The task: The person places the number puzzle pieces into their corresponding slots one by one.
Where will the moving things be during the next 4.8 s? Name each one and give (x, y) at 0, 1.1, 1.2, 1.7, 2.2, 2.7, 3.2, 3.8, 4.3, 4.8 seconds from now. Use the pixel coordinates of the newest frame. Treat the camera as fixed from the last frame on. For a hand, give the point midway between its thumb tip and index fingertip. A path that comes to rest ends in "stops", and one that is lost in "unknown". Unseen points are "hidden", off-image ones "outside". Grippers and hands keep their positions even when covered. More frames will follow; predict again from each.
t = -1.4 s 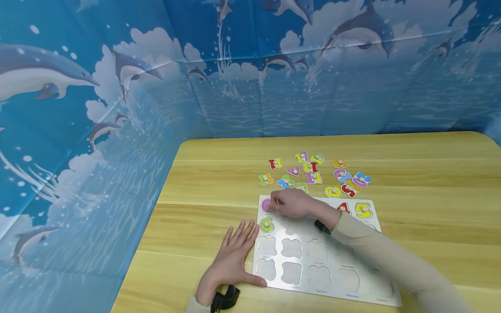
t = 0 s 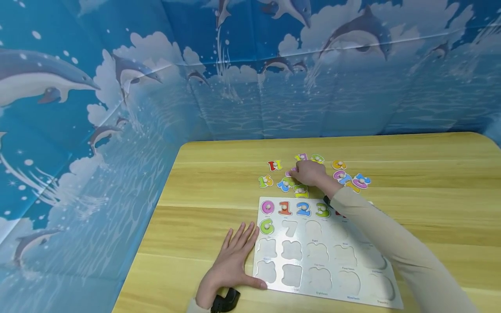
pink number 7 puzzle piece: (291, 173) (292, 219) (291, 224) (288, 227) stops
right hand: (303, 174) (304, 216) (304, 220) (301, 226) (300, 226) (301, 226) (302, 227) (319, 207) (341, 195) (338, 192)

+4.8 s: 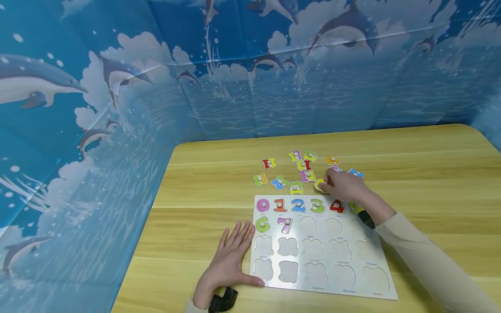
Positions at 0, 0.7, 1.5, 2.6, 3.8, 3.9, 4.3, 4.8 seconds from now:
yellow number 8 puzzle piece: (321, 185) (309, 223) stops
orange number 9 puzzle piece: (333, 161) (333, 161) (333, 161) (333, 161) (331, 160) (331, 160) (331, 169) (333, 215)
right hand: (332, 187) (318, 222) (317, 227) (327, 178) (342, 161) (342, 160) (342, 173) (342, 217)

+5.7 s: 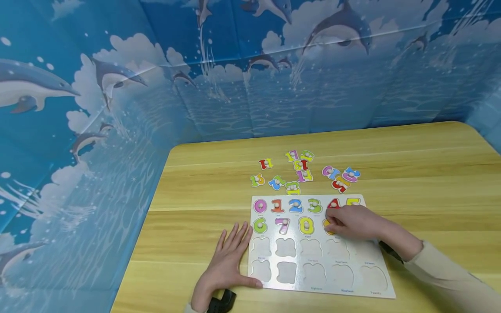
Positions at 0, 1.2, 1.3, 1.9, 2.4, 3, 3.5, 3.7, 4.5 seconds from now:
blue and pink number 10 puzzle piece: (331, 173) (331, 173) (331, 173) (328, 172) (329, 170) (355, 214) (358, 227) stops
right hand: (339, 228) (343, 183) (342, 178) (337, 174) (340, 173) (365, 213) (369, 227) stops

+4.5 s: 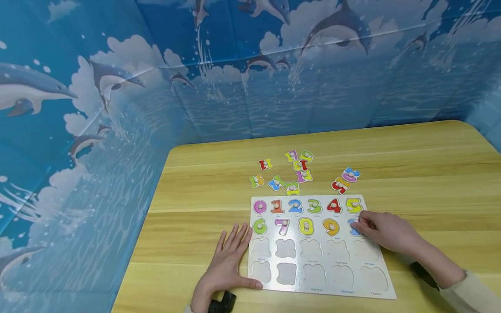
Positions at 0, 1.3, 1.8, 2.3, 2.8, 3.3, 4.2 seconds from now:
yellow and red number 11 puzzle piece: (265, 164) (265, 164) (265, 164) (264, 165) (267, 166) (266, 209) (256, 248)
right hand: (368, 228) (318, 186) (274, 163) (274, 162) (278, 168) (277, 207) (266, 246)

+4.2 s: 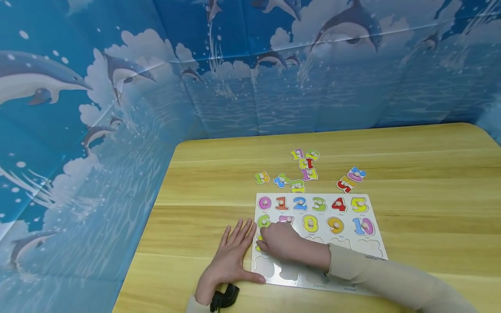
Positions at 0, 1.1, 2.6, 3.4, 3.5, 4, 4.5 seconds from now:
green and blue number 12 puzzle piece: (282, 180) (282, 180) (282, 180) (279, 181) (279, 181) (280, 182) (288, 219)
right hand: (271, 242) (271, 241) (278, 211) (289, 182) (289, 182) (290, 183) (296, 221)

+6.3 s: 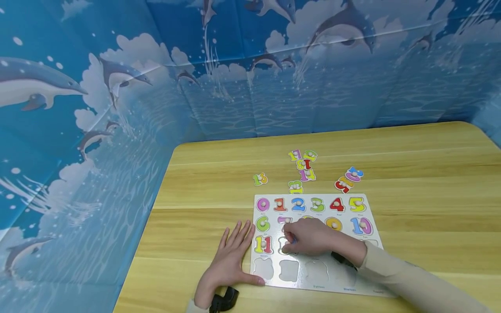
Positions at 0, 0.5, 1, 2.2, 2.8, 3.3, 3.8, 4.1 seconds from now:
yellow and green number 13 puzzle piece: (295, 187) (295, 187) (294, 187) (300, 209) (312, 245) (310, 247) (310, 247) (314, 250)
right hand: (295, 246) (300, 193) (303, 188) (312, 211) (322, 244) (318, 248) (318, 248) (317, 239)

